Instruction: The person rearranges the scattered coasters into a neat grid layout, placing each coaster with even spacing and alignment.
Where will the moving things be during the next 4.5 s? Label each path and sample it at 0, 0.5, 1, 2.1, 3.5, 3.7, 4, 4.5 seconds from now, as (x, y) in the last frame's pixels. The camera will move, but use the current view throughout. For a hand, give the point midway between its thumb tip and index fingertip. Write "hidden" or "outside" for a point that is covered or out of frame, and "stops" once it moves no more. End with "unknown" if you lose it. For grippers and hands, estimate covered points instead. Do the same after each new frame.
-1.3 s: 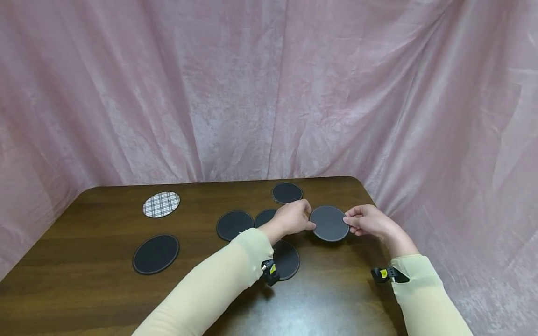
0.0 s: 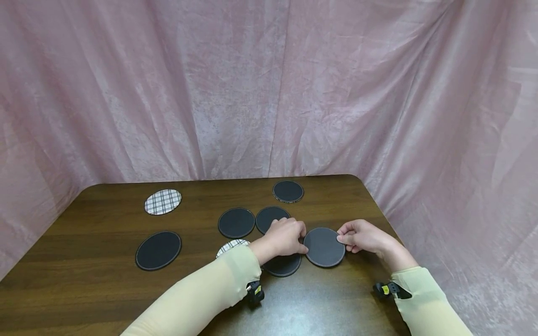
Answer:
left hand: (302, 244) (302, 245) (300, 246) (300, 247) (276, 201) (273, 197) stops
right hand: (334, 239) (334, 241) (332, 242) (332, 244) (314, 202) (311, 199) (308, 195) (302, 193)

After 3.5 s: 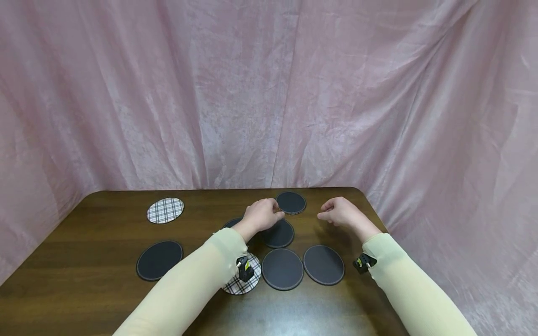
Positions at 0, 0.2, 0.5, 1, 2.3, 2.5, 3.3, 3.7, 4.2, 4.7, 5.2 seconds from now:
black round coaster with frayed edge: (291, 203) (291, 203) (291, 203) (290, 204) (289, 205) (290, 205) (293, 203) (298, 207) (305, 215) (311, 221) (313, 225)
left hand: (279, 211) (276, 207) (274, 204) (271, 206) (275, 207) (275, 207) (274, 205) (280, 206) (286, 213) (291, 218) (291, 219)
right hand: (317, 213) (314, 210) (311, 206) (304, 204) (301, 206) (301, 205) (305, 203) (310, 208) (317, 215) (324, 219) (326, 224)

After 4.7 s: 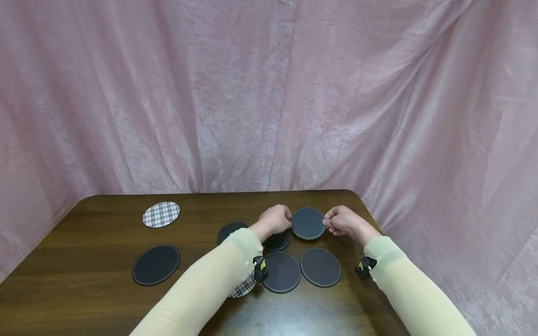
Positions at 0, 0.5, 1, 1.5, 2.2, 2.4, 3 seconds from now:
left hand: (287, 221) (288, 222) (286, 222) (285, 223) (279, 219) (273, 217) unknown

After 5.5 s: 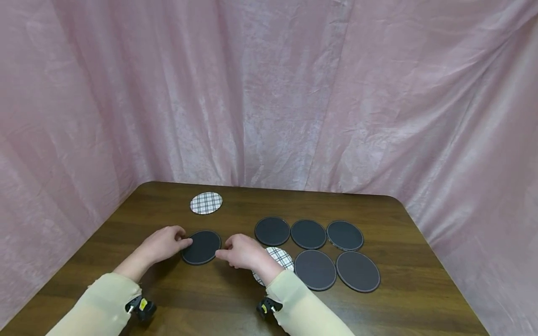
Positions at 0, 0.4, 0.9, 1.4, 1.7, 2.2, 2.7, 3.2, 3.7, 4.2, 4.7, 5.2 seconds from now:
black round coaster: (201, 247) (202, 247) (202, 246) (201, 247) (202, 246) (204, 245) (223, 243) (228, 250) (230, 257) (230, 259) stops
left hand: (186, 237) (189, 240) (189, 244) (188, 244) (189, 243) (193, 238) (206, 239) (213, 245) (215, 251) (215, 254) stops
right hand: (219, 249) (217, 248) (215, 250) (215, 252) (216, 248) (217, 242) (236, 239) (242, 242) (243, 248) stops

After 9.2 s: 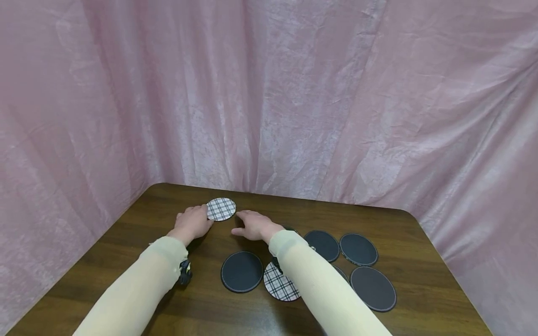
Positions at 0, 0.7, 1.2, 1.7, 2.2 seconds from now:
white plaid round coaster: (220, 209) (223, 214) (225, 214) (229, 217) hidden

